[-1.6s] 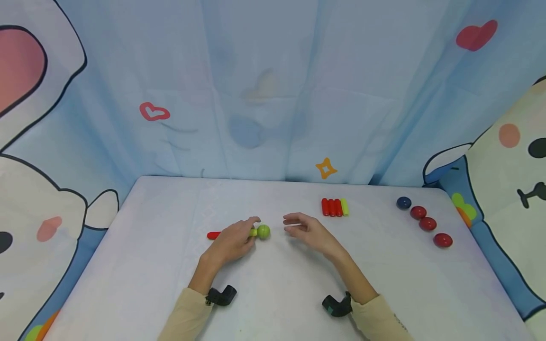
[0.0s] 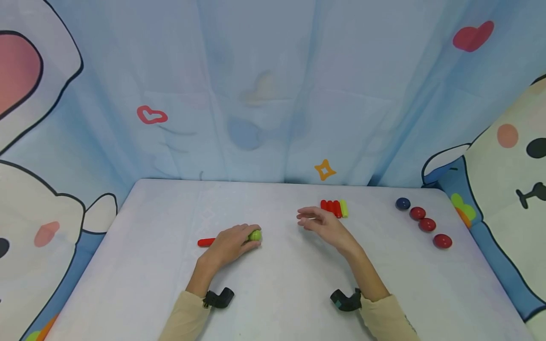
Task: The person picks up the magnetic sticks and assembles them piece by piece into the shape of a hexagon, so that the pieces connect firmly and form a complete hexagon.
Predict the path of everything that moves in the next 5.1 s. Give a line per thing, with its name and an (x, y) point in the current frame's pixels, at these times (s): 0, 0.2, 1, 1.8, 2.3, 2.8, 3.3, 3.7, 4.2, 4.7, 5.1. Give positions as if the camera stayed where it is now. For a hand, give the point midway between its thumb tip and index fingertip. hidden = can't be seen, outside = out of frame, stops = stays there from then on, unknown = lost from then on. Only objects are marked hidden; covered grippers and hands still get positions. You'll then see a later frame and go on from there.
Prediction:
yellow-green magnetic stick: (344, 208) (344, 208) (344, 208) (344, 208) (344, 206) (349, 209) (353, 215) (351, 200) (301, 215) (279, 235) (275, 240)
right hand: (314, 215) (314, 215) (337, 204) (362, 199) (357, 209) (362, 214) (365, 214) (362, 199) (317, 215) (295, 234) (293, 237)

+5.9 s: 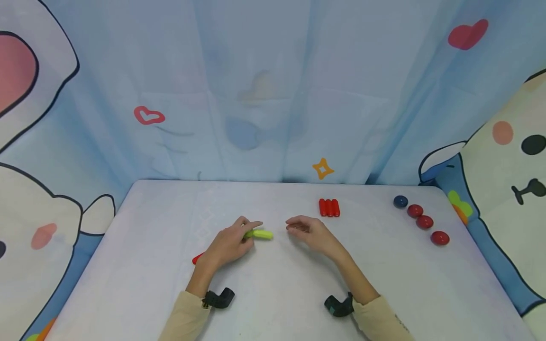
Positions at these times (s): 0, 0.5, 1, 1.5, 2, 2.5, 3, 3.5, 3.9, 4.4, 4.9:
blue magnetic ball: (400, 202) (400, 202) (400, 202) (400, 202) (400, 202) (395, 201) (391, 201) (387, 201) (386, 195) (357, 185) (311, 198)
right hand: (303, 226) (314, 218) (357, 198) (376, 196) (383, 195) (394, 189) (398, 190) (395, 197) (394, 190) (367, 182) (321, 197)

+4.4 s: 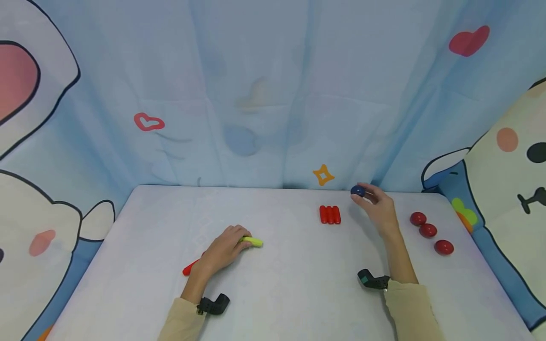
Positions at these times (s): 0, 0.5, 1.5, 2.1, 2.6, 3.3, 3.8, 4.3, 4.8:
chain of magnetic sticks and balls: (221, 250) (221, 250) (228, 251) (235, 251) (230, 252) (227, 246) (220, 246) (216, 249) (211, 252)
yellow-green magnetic stick: (253, 242) (252, 240) (260, 239) (265, 242) (261, 243) (258, 242) (252, 239) (250, 240) hidden
blue magnetic ball: (358, 191) (311, 205) (275, 240) (280, 241) (275, 241) (267, 241) (261, 239) (257, 235) (253, 240)
left hand: (267, 240) (266, 239) (273, 237) (278, 240) (280, 242) (275, 239) (270, 234) (271, 232) (275, 239)
right hand: (368, 188) (322, 204) (286, 238) (290, 238) (291, 238) (314, 216) (336, 204) (346, 199) (351, 200)

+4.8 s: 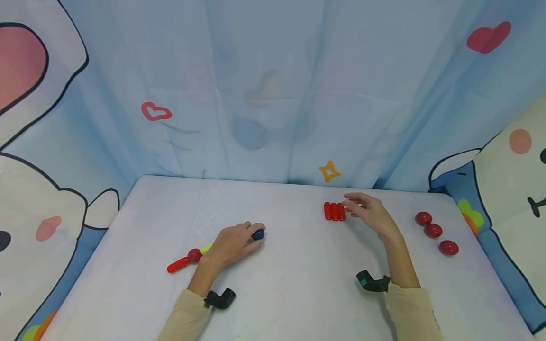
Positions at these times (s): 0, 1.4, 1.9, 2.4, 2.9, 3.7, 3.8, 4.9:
red magnetic stick: (341, 211) (346, 211) (351, 213) (343, 202) (317, 205) (278, 237) (276, 239) (270, 243)
right hand: (357, 198) (355, 213) (362, 217) (357, 201) (331, 204) (293, 235) (292, 237) (288, 241)

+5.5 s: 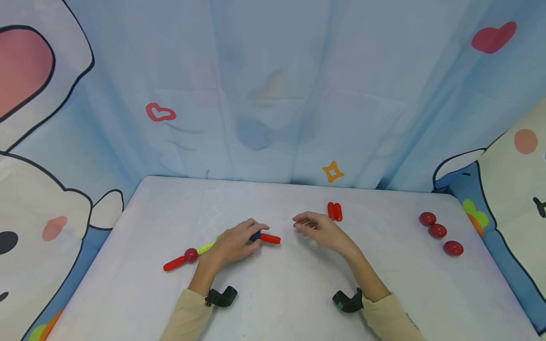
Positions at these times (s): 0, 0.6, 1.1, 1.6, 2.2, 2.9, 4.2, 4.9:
red magnetic stick: (270, 239) (264, 229) (262, 230) stops
red magnetic ball: (427, 219) (427, 219) (427, 219) (427, 219) (427, 219) hidden (408, 215) (387, 202)
right hand: (309, 223) (315, 219) (321, 216) (331, 210) (360, 197) (422, 195) (413, 213) (393, 195)

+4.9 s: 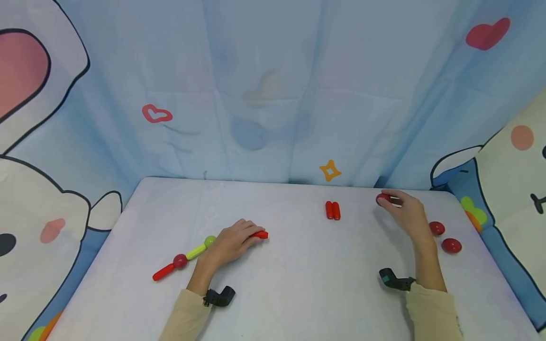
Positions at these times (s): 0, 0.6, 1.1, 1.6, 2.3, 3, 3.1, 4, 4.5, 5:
chain of magnetic sticks and balls: (210, 242) (210, 243) (210, 242) (213, 243) (209, 243) (203, 246) (201, 246) stops
red magnetic ball: (384, 200) (303, 219) (281, 236) (278, 238) (272, 239) (264, 238) (261, 237) stops
right hand: (390, 194) (316, 214) (294, 233) (291, 236) (297, 231) (301, 229) (301, 230) (311, 221) (324, 214) (345, 204)

